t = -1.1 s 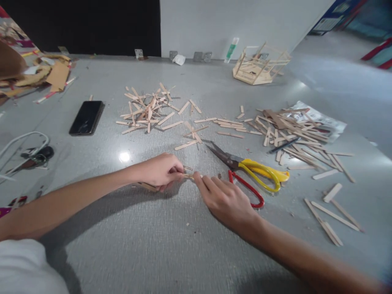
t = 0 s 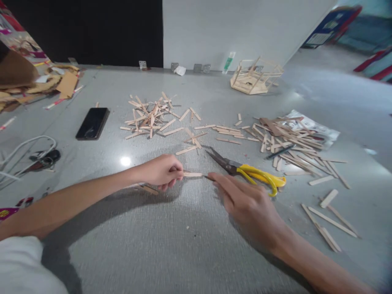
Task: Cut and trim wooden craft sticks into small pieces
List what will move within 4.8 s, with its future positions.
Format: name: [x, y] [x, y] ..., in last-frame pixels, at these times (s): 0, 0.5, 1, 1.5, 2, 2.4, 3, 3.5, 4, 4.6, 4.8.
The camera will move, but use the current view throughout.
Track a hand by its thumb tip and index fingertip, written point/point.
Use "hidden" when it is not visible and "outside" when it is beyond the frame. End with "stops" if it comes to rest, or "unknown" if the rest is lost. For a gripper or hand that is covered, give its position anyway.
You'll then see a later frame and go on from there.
wooden craft stick: [187, 174] [215, 160] [213, 165] [191, 173] [191, 178] [192, 179] [188, 181] [189, 181] [189, 179] [188, 179] [188, 176]
slim craft knife: [210, 178] [222, 187] [233, 180] [202, 180] [197, 182] [198, 182] [194, 177] [195, 177] [200, 180] [193, 176] [195, 177]
left hand: [189, 177]/[178, 186] [204, 167]/[207, 166] [205, 172]/[200, 180] [191, 175]/[186, 187] [193, 181]/[182, 192] [191, 182]/[184, 192] stops
right hand: [217, 185]/[206, 176] [216, 184]/[206, 178] [229, 180]/[224, 170] [219, 189]/[203, 175] [218, 192]/[199, 179] [217, 191]/[203, 183] [215, 181]/[209, 189] [214, 181]/[205, 183] [219, 187]/[203, 180] [212, 184]/[202, 183] [214, 184]/[201, 182]

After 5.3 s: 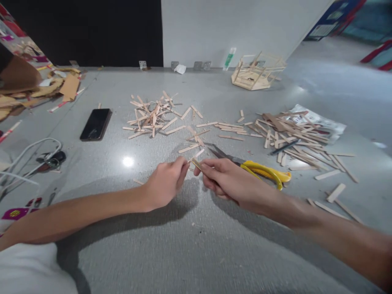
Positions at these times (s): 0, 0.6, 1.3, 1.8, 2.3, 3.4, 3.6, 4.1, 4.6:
wooden craft stick: [192, 159] [190, 156] [191, 155] [190, 155] [195, 159] [215, 186] [214, 186] [208, 189] [207, 183]
slim craft knife: [202, 169] [197, 164] [200, 164] [196, 161] [213, 177] [253, 193] [247, 194] [242, 192] [251, 188]
left hand: [187, 167]/[184, 174] [185, 166]/[181, 171] [186, 166]/[184, 168] [184, 168]/[185, 169] [187, 169]/[188, 170] [209, 188]/[218, 188] [207, 187]/[211, 192] [202, 186]/[201, 193] [199, 172]/[196, 176]
right hand: [200, 162]/[195, 178] [218, 179]/[202, 170] [202, 165]/[204, 179] [208, 173]/[199, 175] [199, 163]/[208, 177] [227, 177]/[227, 184] [222, 178]/[224, 187] [217, 185]/[217, 193] [224, 183]/[221, 185]

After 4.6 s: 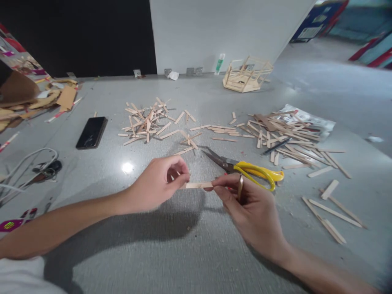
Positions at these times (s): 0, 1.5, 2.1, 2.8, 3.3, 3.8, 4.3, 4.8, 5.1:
wooden craft stick: [198, 185] [190, 205] [194, 191] [189, 179] stops
slim craft knife: [240, 189] [228, 196] [236, 198] [211, 175] [199, 184] [198, 182] [197, 181] [195, 182] [198, 184]
left hand: [191, 175]/[188, 179] [200, 198]/[194, 207] [198, 181]/[192, 184] [189, 178]/[183, 189] [187, 181]/[182, 192] [188, 181]/[182, 192] [187, 181]/[179, 193] stops
right hand: [215, 185]/[213, 187] [204, 192]/[208, 199] [213, 182]/[217, 192] [218, 180]/[208, 182] [214, 189]/[198, 179] [214, 190]/[198, 180] [215, 192]/[199, 183] [209, 188]/[198, 188] [205, 185]/[199, 194]

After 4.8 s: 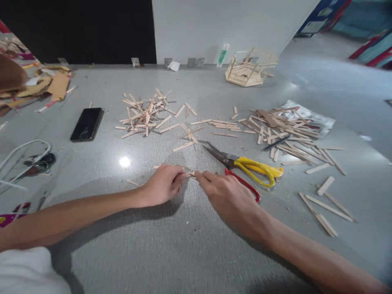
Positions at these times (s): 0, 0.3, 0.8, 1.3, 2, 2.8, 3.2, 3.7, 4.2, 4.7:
wooden craft stick: [189, 175] [188, 174] [188, 172] [188, 172] [199, 170] [188, 171] stops
slim craft knife: [195, 176] [198, 178] [200, 176] [202, 176] [216, 165] [199, 177] [199, 177] [198, 174] [204, 173] [200, 174]
left hand: [186, 174]/[179, 189] [186, 174]/[179, 188] [184, 174]/[179, 187] [186, 172]/[179, 185] [196, 169]/[200, 174] [185, 171]/[182, 184] stops
right hand: [210, 183]/[198, 183] [205, 180]/[199, 189] [199, 176]/[199, 188] [196, 175]/[200, 190] [209, 168]/[208, 167] [214, 186]/[197, 171] [209, 183]/[195, 174] [204, 178]/[199, 182] [201, 172]/[201, 184] [201, 173]/[199, 180]

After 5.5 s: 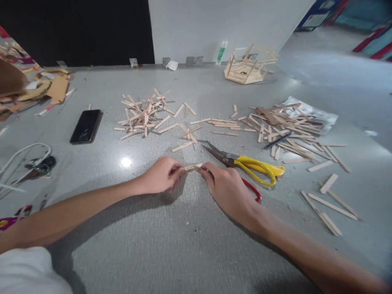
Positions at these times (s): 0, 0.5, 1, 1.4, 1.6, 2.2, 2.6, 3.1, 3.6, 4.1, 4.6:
wooden craft stick: [188, 167] [188, 168] [191, 170] [190, 168] [189, 168] [188, 168] [187, 168] [186, 167] [199, 144] [201, 148] [196, 154]
slim craft knife: [205, 172] [197, 171] [199, 171] [201, 171] [196, 172] [195, 171] [195, 170] [204, 168] [230, 155] [235, 152] [217, 167]
left hand: [186, 171]/[180, 183] [187, 172]/[179, 184] [186, 175]/[183, 185] [187, 173]/[183, 184] [187, 170]/[179, 184] [188, 171]/[180, 183] [188, 170]/[182, 182] [185, 169]/[182, 180] [187, 156]/[189, 169] [188, 161]/[190, 174] [188, 162]/[190, 175]
right hand: [202, 170]/[200, 175] [211, 178]/[200, 171] unknown

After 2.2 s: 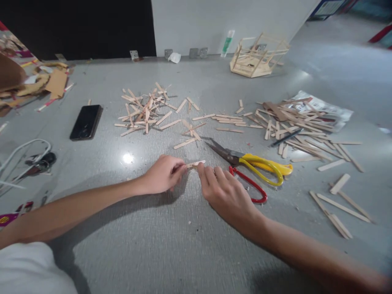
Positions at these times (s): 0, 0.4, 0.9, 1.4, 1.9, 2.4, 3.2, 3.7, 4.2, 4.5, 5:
wooden craft stick: [190, 166] [189, 165] [188, 164] [202, 140] [205, 145] [199, 152] [193, 167] [189, 166] stops
slim craft knife: [198, 169] [198, 167] [207, 166] [235, 152] [241, 149] [222, 165] [205, 170] [204, 175] [203, 176] [204, 179] [200, 171]
left hand: [190, 168]/[182, 181] [190, 168]/[183, 180] [187, 166]/[184, 177] [190, 153]/[192, 168] [191, 159]/[193, 173] [191, 159]/[192, 173] [189, 169]/[183, 183] [189, 170]/[181, 181] [188, 170]/[179, 182] stops
right hand: [211, 175]/[203, 164] [210, 173]/[202, 163] [220, 173]/[208, 161] [234, 166]/[230, 142] [240, 164]/[238, 156] [235, 176]/[226, 157] [230, 183]/[207, 166] [227, 185]/[206, 170] [227, 186]/[205, 170] [220, 182]/[207, 173] [219, 183]/[204, 170]

